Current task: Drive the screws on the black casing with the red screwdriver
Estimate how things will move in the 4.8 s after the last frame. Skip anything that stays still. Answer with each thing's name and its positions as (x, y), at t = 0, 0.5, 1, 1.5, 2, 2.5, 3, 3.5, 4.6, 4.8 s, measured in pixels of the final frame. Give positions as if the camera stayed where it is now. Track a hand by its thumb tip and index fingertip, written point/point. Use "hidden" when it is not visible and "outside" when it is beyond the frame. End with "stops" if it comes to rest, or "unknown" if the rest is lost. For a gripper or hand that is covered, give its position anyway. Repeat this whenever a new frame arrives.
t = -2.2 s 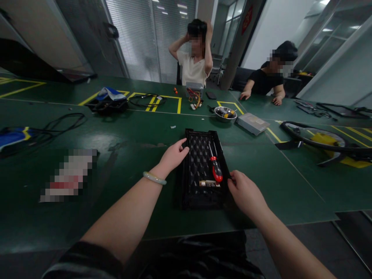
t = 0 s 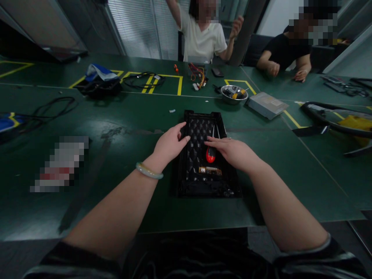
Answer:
small yellow circuit board: (210, 170) (210, 170) (212, 169) (208, 168) (208, 168) (199, 189) stops
left hand: (188, 138)/(186, 124) (203, 168)/(203, 165) (207, 176)/(205, 170) (204, 173)/(201, 171) (205, 172)/(203, 170) (199, 150)/(188, 156) (198, 152)/(193, 154) (196, 156)/(195, 156) (198, 185)/(195, 188) (197, 186)/(195, 188)
right hand: (220, 149)/(205, 142) (219, 147)/(206, 139) (219, 147)/(209, 140) (215, 167)/(212, 167) (214, 168)/(214, 169) (210, 188)/(209, 190) stops

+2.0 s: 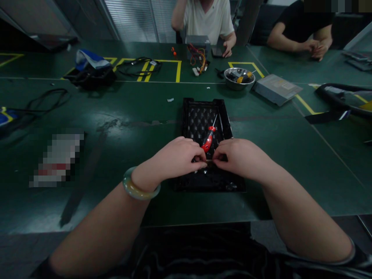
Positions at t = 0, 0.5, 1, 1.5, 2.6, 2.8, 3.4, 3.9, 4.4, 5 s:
small yellow circuit board: (209, 161) (199, 185) (199, 184) (199, 184) (199, 184) (200, 184) (205, 184) (212, 184) (213, 183) (214, 180)
left hand: (206, 165)/(204, 163) (199, 141)/(188, 148) (198, 144)/(193, 146) (196, 148)/(195, 148) (198, 179)/(195, 182) (198, 180)/(195, 182) (209, 182)/(205, 184) (207, 180)/(203, 183) (210, 180)/(204, 183) (211, 178)/(205, 180)
right hand: (216, 160)/(217, 161) (211, 183)/(211, 185) (211, 181)/(211, 184) (210, 181)/(211, 183) (212, 181)/(212, 182) (212, 182)/(213, 183) (229, 144)/(236, 135) (230, 140)/(231, 133) (232, 139)/(232, 132) (232, 137)/(232, 129)

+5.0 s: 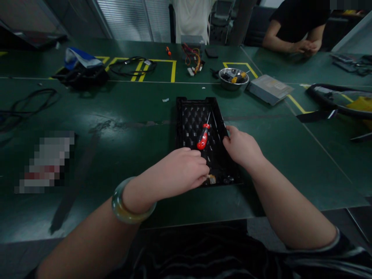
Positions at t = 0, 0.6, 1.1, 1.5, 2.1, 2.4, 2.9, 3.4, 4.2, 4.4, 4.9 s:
small yellow circuit board: (209, 180) (209, 179) (209, 178) (209, 179) (199, 179) (196, 179) (196, 179) (197, 179) (196, 180) (196, 180) (199, 180)
left hand: (206, 178)/(200, 180) (206, 175)/(201, 179) (206, 176)/(201, 178) (206, 176)/(204, 178) (193, 143)/(193, 147) (192, 144)/(191, 147) (193, 146)/(192, 148) (193, 148)/(193, 148) (193, 148)/(192, 148) (193, 149)/(192, 148) (191, 147)/(192, 148)
right hand: (226, 137)/(227, 129) (226, 136)/(226, 128) (226, 136)/(226, 128) (225, 136)/(226, 128) (208, 157)/(207, 156) (204, 176)/(200, 176) (205, 175)/(202, 177) (205, 177)/(201, 178) (203, 177)/(202, 180) (202, 176)/(201, 179) (222, 141)/(218, 140)

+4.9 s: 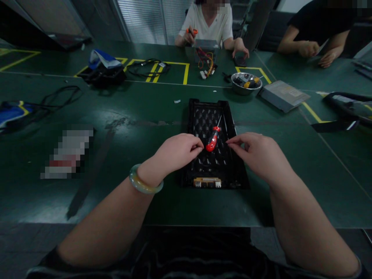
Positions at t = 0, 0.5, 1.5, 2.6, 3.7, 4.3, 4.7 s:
left hand: (201, 149)/(201, 150) (206, 156)/(208, 155) (197, 171)/(197, 174) (195, 175)/(191, 178) (194, 173)/(192, 176) (196, 175)/(192, 176) (196, 176)/(192, 177)
right hand: (232, 146)/(228, 144) (227, 144)/(219, 131) (225, 145)/(213, 138) (224, 145)/(212, 137) (213, 183)/(211, 182) (216, 165)/(209, 164) (214, 163)/(208, 163)

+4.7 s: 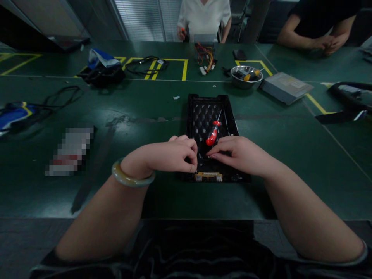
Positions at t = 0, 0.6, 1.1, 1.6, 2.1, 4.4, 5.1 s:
red and black screwdriver: (214, 133) (214, 133) (214, 133) (212, 133) (215, 135) hidden (235, 128)
left hand: (197, 170)/(193, 171) (196, 169)/(192, 172) (197, 167)/(195, 167) (197, 166)/(201, 173) (198, 165)/(199, 174) (196, 168)/(194, 169) (199, 166)/(195, 170)
right hand: (214, 156)/(208, 157) (204, 172)/(202, 172) (223, 138)/(216, 131) (222, 136)/(209, 130) (221, 137)/(209, 132) unknown

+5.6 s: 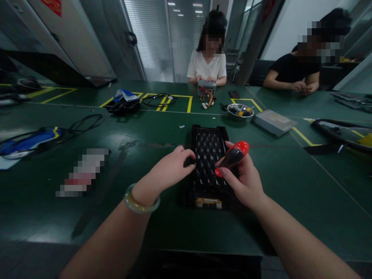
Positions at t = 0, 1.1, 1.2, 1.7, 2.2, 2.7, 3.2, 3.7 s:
red and black screwdriver: (230, 160) (230, 159) (229, 159) (249, 160) (233, 168) (232, 165) (231, 164) (218, 157)
left hand: (195, 166)/(195, 159) (202, 173)/(202, 177) (202, 177)/(201, 181) (200, 183)/(199, 187) (200, 185)/(198, 191) (199, 186)/(197, 192) (200, 187)/(198, 192) (201, 177)/(201, 179)
right hand: (220, 171)/(228, 144) (223, 168)/(232, 139) (222, 169)/(231, 139) (231, 172)/(236, 155) (220, 182)/(221, 163) (221, 180)/(220, 165) (221, 180)/(222, 154) (211, 173)/(208, 157)

